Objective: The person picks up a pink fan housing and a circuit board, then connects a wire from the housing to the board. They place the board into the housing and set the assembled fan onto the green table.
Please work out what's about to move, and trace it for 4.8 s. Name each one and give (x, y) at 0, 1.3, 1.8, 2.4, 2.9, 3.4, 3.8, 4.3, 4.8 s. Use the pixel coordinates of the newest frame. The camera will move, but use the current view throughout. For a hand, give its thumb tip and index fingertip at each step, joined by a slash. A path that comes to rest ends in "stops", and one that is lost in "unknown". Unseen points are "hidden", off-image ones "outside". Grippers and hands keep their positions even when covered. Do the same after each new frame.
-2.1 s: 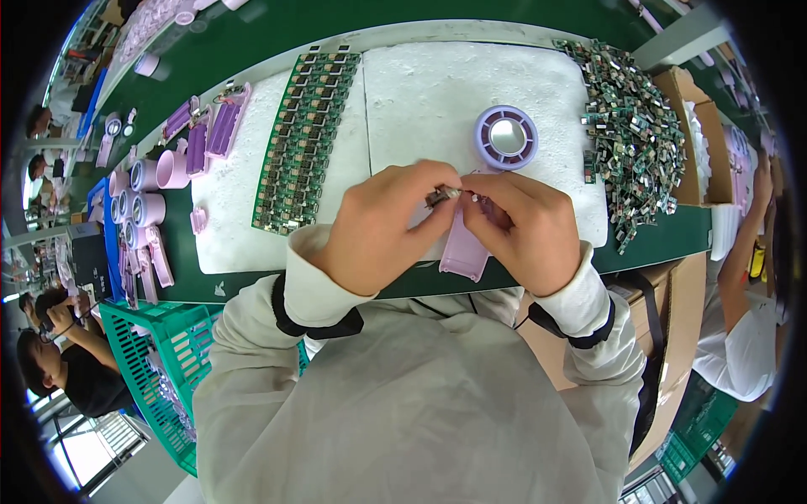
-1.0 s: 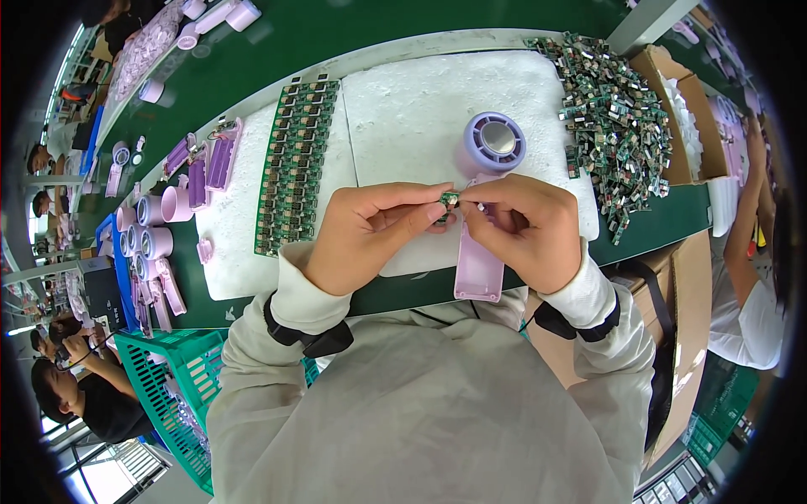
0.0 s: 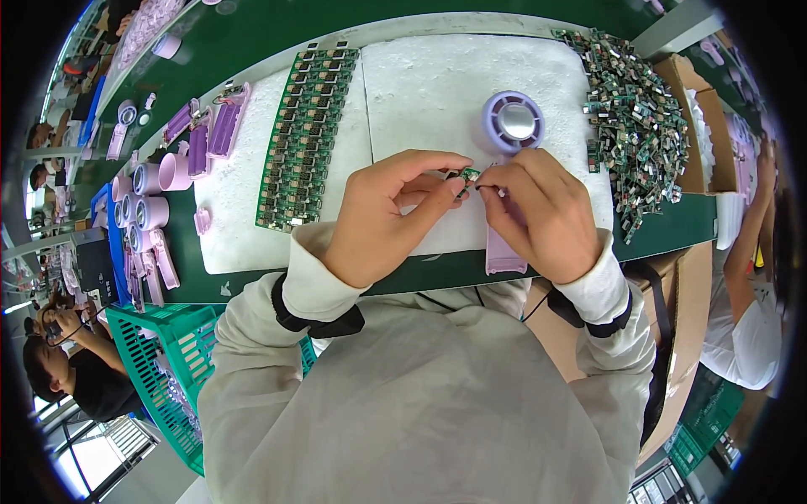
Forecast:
pink fan housing with purple head: (508, 180) (493, 185) (494, 186) (500, 189) (485, 208) (480, 194) (503, 201) (508, 194) (505, 192)
left hand: (452, 191)/(466, 164) (461, 200)/(467, 158) (458, 196)/(464, 157) (458, 194)/(477, 159) (460, 201)/(484, 166) (456, 193)/(470, 152) (467, 200)/(478, 159) (471, 195)/(486, 158) (470, 193)/(486, 156)
right hand: (496, 194)/(486, 179) (489, 189)/(488, 175) (494, 195)/(490, 177) (500, 195)/(502, 177) (492, 208)/(491, 190) (497, 197)/(501, 177) (503, 196)/(510, 172) stops

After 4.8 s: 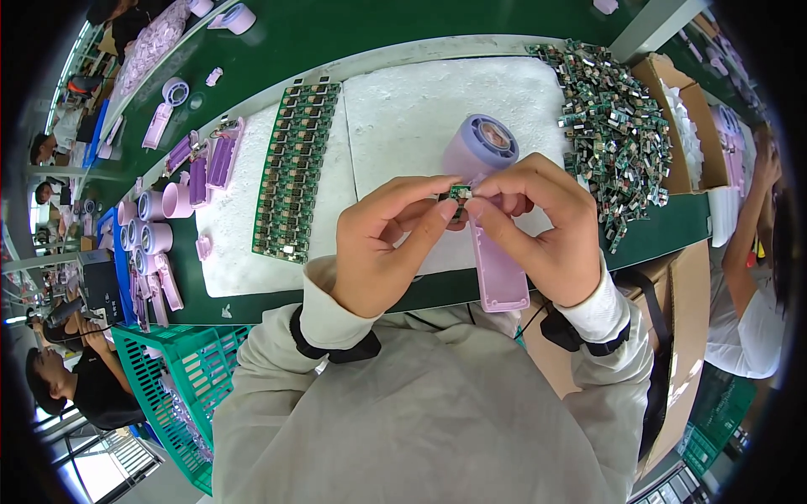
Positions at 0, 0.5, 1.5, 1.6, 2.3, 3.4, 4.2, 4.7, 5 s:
pink fan housing with purple head: (489, 212) (493, 219) (493, 217) (493, 216) (482, 217) outside stops
small green circuit board: (459, 193) (474, 208) (473, 207) (473, 207) (475, 207) outside stops
pink fan housing with purple head: hidden hidden hidden hidden hidden outside outside (435, 195) (463, 195)
left hand: (447, 216)/(459, 180) (452, 223)/(470, 192) (449, 223)/(464, 193) (449, 223)/(463, 193) (445, 231)/(464, 201) outside outside (408, 224)/(443, 160) (539, 162)/(550, 127)
right hand: (483, 212)/(488, 195) (504, 217)/(503, 202) (488, 218)/(493, 206) (487, 218)/(493, 206) (476, 230)/(486, 223) (443, 220)/(444, 212) (447, 213)/(452, 182) (445, 274)/(459, 198) (454, 234)/(483, 188)

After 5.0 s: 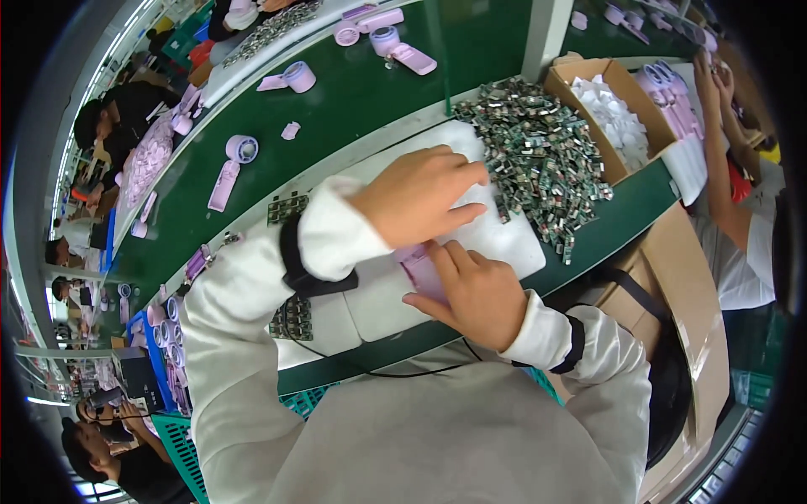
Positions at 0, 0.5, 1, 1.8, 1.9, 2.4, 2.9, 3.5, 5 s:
pink fan housing with purple head: (420, 261) (418, 271) (412, 266) (381, 258) (382, 258) (397, 249) (388, 264) (385, 263) (360, 286)
small green circuit board: hidden (480, 202) (333, 286) (389, 334) (398, 328) (391, 303) (355, 270) (367, 273) (370, 259)
left hand: (475, 214)/(476, 181) (476, 218)/(485, 188) (333, 301)/(336, 275) (376, 336)/(392, 320) (385, 341)/(405, 328) (393, 322)/(393, 284) (359, 289)/(351, 260) (363, 290)/(364, 263) (366, 282)/(358, 249)
right hand: (424, 293)/(437, 250) (433, 297)/(447, 271) (440, 310)/(446, 300) (406, 289)/(384, 280) (404, 285)/(383, 275) (401, 263)/(395, 247) (397, 266)/(389, 255) (400, 276)/(389, 267) (392, 264)/(380, 247)

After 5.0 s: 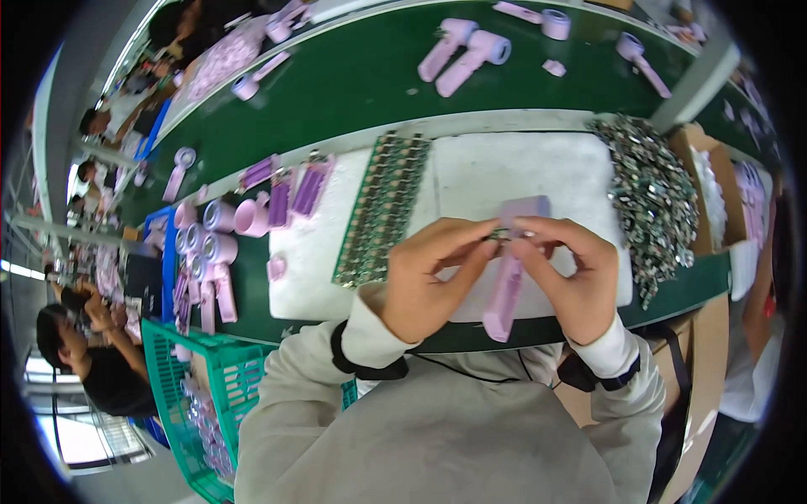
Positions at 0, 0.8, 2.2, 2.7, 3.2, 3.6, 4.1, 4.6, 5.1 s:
pink fan housing with purple head: (513, 261) (515, 270) (531, 264) (562, 160) (464, 44) (525, 13) stops
pink fan housing with purple head: (538, 19) (538, 19) (538, 19) (538, 19) (538, 19) (538, 19) (614, 31) (653, 32) (644, 65)
left hand: (483, 257)/(495, 219) (484, 258)/(499, 227) (485, 268)/(502, 231) (476, 186)/(486, 142) (453, 37)/(459, 11) (610, 85)/(621, 83) (583, 42)/(577, 31) (605, 42)/(593, 26) (584, 75)/(568, 66)
right hand: (525, 248)/(521, 226) (521, 252)/(520, 237) (516, 250)/(525, 243) (569, 220)/(577, 201) (503, 319)/(509, 280) (497, 308)/(500, 283) (518, 300)/(517, 285) (535, 295)/(537, 283) (530, 284)/(531, 275)

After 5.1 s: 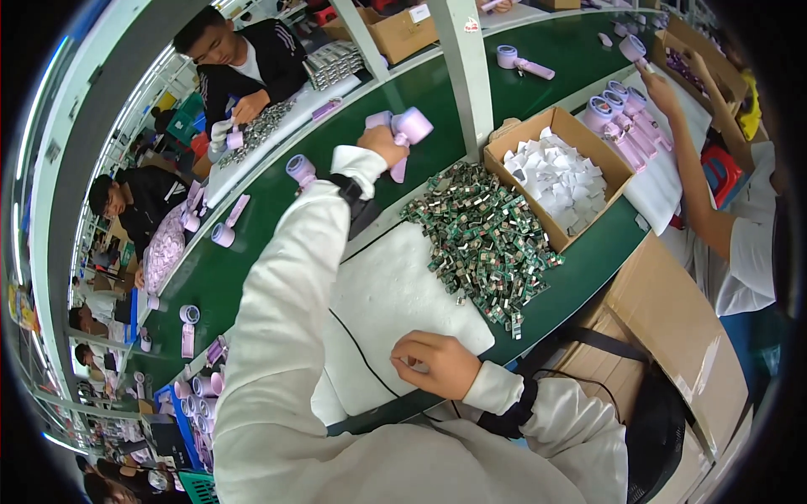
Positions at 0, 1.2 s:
pink fan housing with purple head: (403, 131) (341, 347)
pink fan housing with purple head: (400, 164) (433, 295)
left hand: (404, 151)/(391, 149) (357, 362)/(337, 349)

